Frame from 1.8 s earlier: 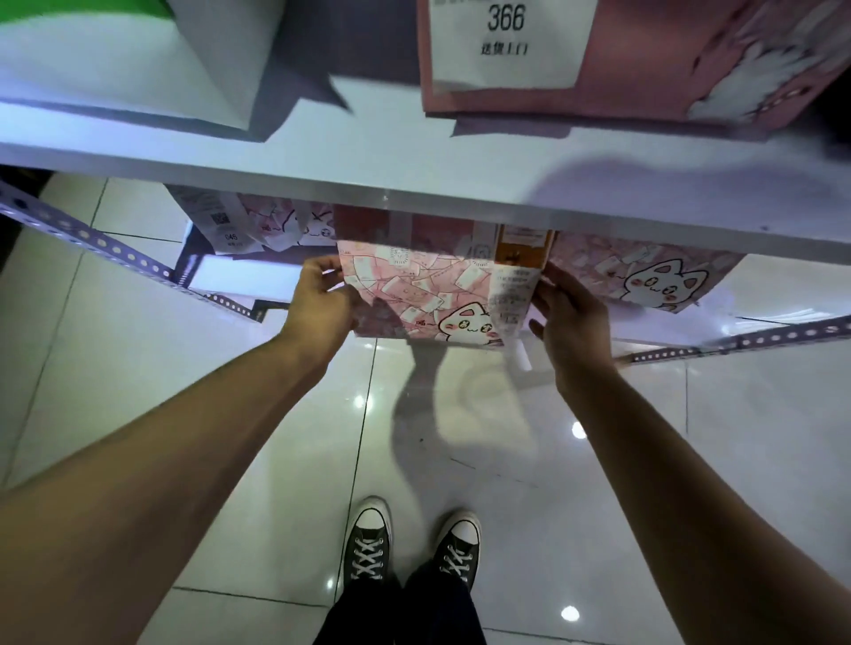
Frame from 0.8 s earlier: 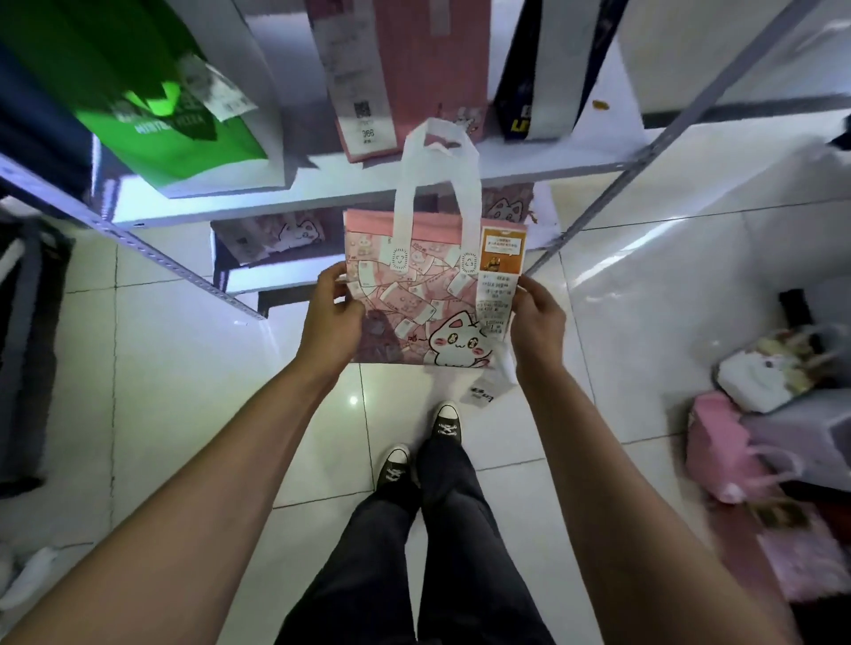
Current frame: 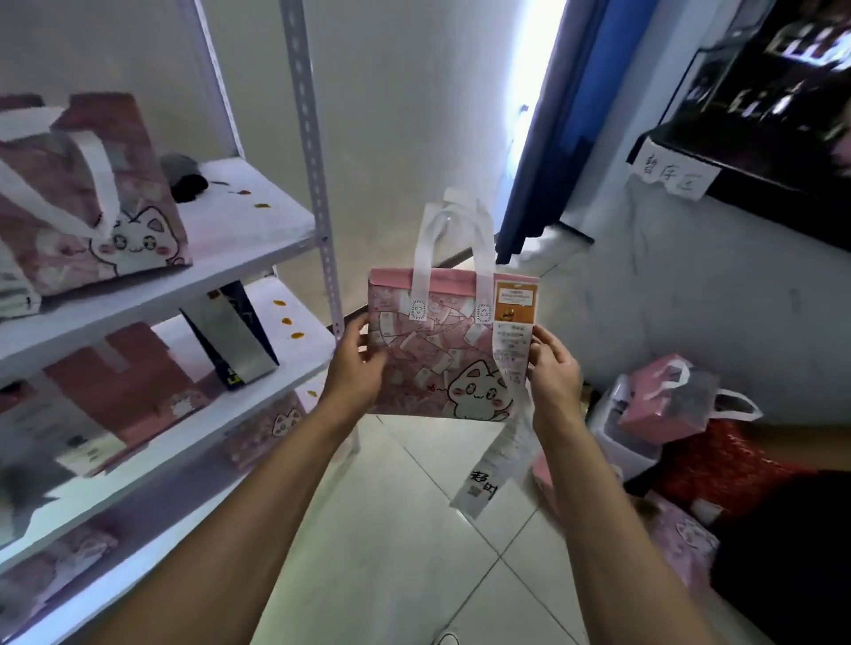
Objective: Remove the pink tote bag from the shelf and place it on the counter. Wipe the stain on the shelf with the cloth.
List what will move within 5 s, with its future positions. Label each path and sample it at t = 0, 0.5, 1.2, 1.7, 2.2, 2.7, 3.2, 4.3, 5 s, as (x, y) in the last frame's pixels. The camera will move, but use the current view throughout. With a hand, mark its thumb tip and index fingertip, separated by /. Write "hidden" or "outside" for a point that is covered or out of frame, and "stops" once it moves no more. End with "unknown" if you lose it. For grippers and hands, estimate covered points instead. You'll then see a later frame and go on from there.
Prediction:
pink cat-print tote bag with white handles and long receipt: (451, 344) (607, 264) (690, 135) (722, 94) (734, 81) (735, 77) (738, 76) (742, 70) hidden
left hand: (386, 342)/(378, 313) (553, 250)/(544, 226) (638, 125)/(641, 108) (678, 87)/(685, 66) (689, 82)/(698, 62) (693, 78)/(701, 57) (694, 79)/(699, 59) (637, 104)/(642, 100) (504, 93)/(503, 89)
right hand: (536, 349)/(529, 330) (685, 279)/(680, 264) (752, 152)/(760, 139) (778, 106)/(787, 94) (785, 95)/(794, 83) (783, 91)/(795, 80) (781, 92)/(793, 85) (668, 105)/(670, 95) (519, 91)/(515, 82)

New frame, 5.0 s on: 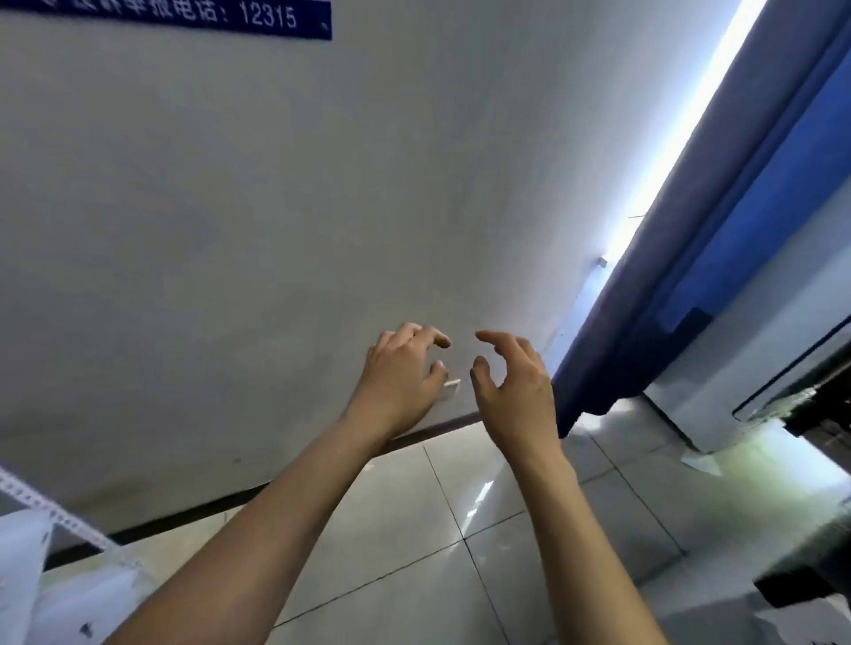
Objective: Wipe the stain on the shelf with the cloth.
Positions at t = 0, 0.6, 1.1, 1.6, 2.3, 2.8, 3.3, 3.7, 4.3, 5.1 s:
left hand: (439, 358)/(447, 341) (177, 337)/(178, 317) outside outside outside outside outside outside unknown
right hand: (478, 357)/(477, 332) (216, 316)/(203, 297) outside outside outside outside outside outside unknown

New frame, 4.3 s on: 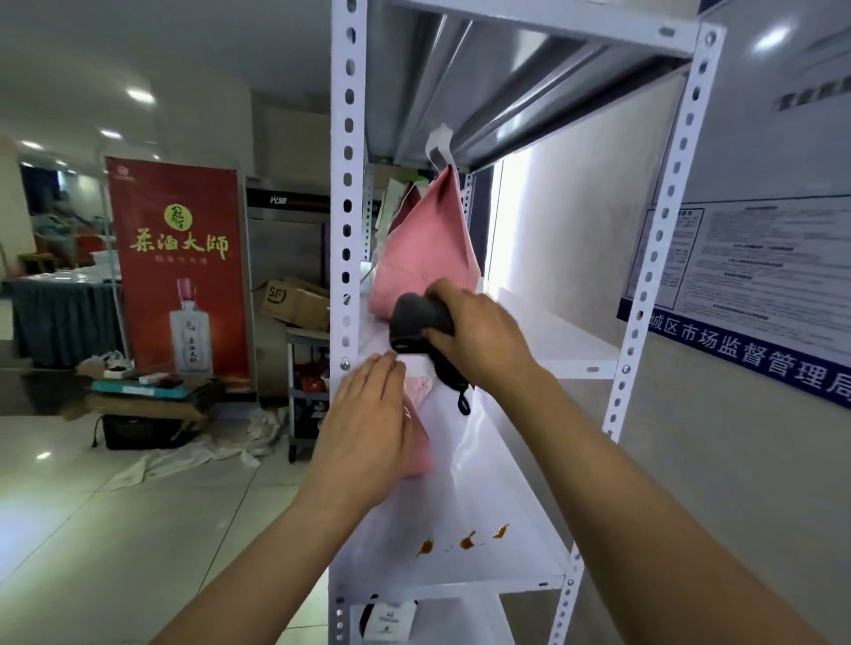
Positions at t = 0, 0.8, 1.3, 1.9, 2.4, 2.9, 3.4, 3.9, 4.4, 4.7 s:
dark gray cloth with yellow underside: (431, 332) (538, 339) (445, 358) (519, 353) (488, 360) (435, 362) (549, 354) (535, 391) (516, 512) (436, 541)
left hand: (400, 408)/(402, 356) (402, 394)/(405, 358) (381, 384)/(395, 369) (382, 387)/(391, 375) (384, 385)/(394, 362) (384, 397)/(394, 377) (386, 390)/(393, 355) (393, 429)/(400, 377) (391, 623)/(397, 565) outside/(386, 584)
right hand: (425, 331)/(430, 303) (525, 320)/(537, 325) (439, 340)/(434, 355) (507, 334)/(504, 340) (498, 337)/(482, 334) (439, 346)/(416, 345) (553, 332)/(540, 338) (556, 386)/(541, 381) (524, 501)/(503, 490) (435, 552)/(417, 532)

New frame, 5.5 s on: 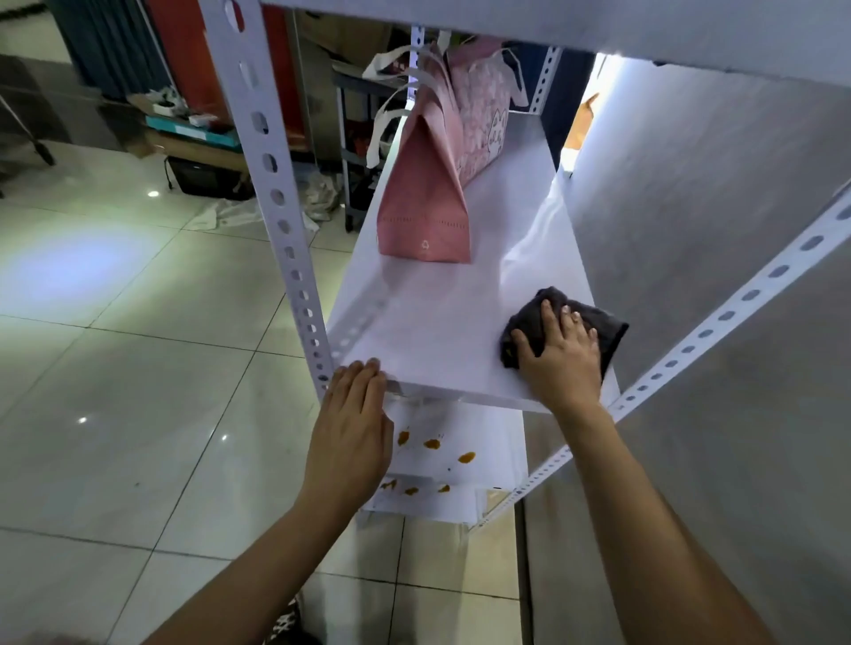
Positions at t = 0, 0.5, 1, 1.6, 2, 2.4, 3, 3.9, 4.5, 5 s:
dark gray cloth with yellow underside: (561, 336) (550, 315) (533, 317) (475, 327) (443, 316) (451, 329) (549, 364) (477, 495) (401, 446) (476, 449)
left hand: (369, 413)/(380, 386) (367, 416)/(382, 385) (362, 423)/(383, 388) (365, 421)/(384, 386) (373, 410)/(382, 384) (368, 407)/(372, 414) (368, 446)/(380, 418) (363, 531)/(368, 482) (362, 514)/(371, 469) (365, 516)/(371, 467)
right hand: (520, 335)/(549, 304) (519, 315)/(545, 285) (504, 315)/(534, 289) (446, 330)/(464, 295) (420, 319)/(431, 285) (429, 334)/(434, 296) (505, 368)/(541, 334) (479, 503)/(477, 469) (386, 459)/(390, 433) (458, 457)/(470, 432)

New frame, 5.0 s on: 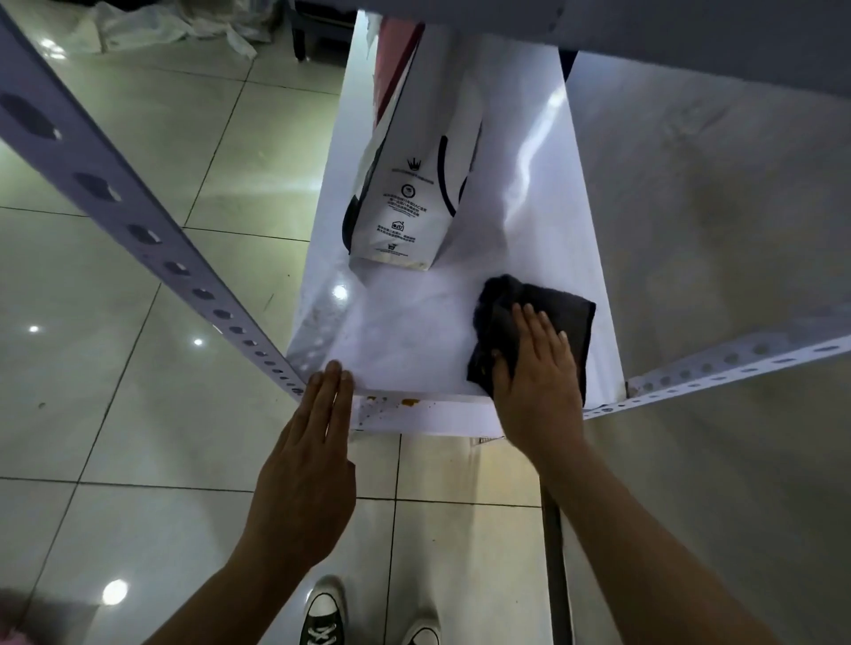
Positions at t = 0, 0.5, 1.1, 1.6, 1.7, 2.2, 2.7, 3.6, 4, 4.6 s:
dark gray cloth with yellow underside: (532, 339) (527, 351) (451, 342) (401, 342) (424, 355) (507, 353) (552, 338) (484, 489) (428, 438) (373, 406)
left hand: (337, 465)/(340, 379) (338, 465)/(341, 381) (342, 454)/(342, 377) (343, 456)/(339, 382) (340, 455)/(342, 381) (339, 457)/(343, 382) (343, 458)/(342, 382) (367, 547)/(365, 486) (352, 490)/(339, 452) (345, 476)/(344, 441)
right hand: (500, 354)/(520, 310) (494, 362)/(517, 317) (417, 357)/(428, 311) (375, 357)/(375, 313) (410, 379)/(412, 332) (472, 370)/(499, 325) (518, 348)/(549, 313) (495, 497)/(490, 467) (432, 446)/(431, 427) (354, 418)/(361, 391)

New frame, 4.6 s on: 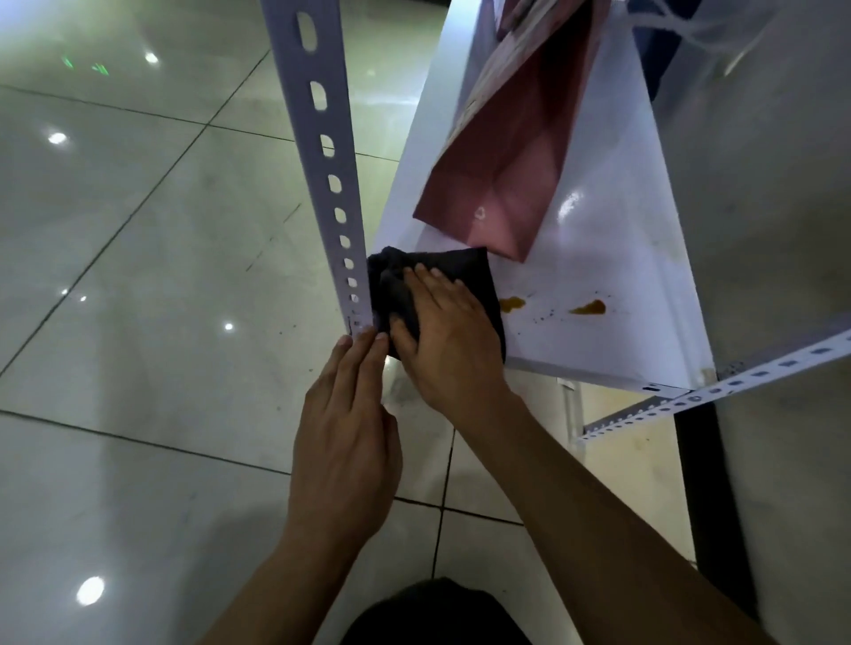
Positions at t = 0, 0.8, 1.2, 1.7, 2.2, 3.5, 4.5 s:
dark gray cloth with yellow underside: (436, 303) (618, 339) (608, 338) (504, 336) (621, 340) (504, 376) hidden
left hand: (369, 414)/(376, 343) (416, 399)/(420, 329) (417, 403)/(419, 323) (401, 403)/(412, 328) (403, 406)/(412, 325) (472, 355)/(469, 373) unknown
right hand: (400, 315)/(416, 274) (580, 330)/(606, 294) (572, 334)/(600, 299) (490, 344)/(502, 299) (588, 330)/(615, 296) (480, 403)/(489, 349) unknown

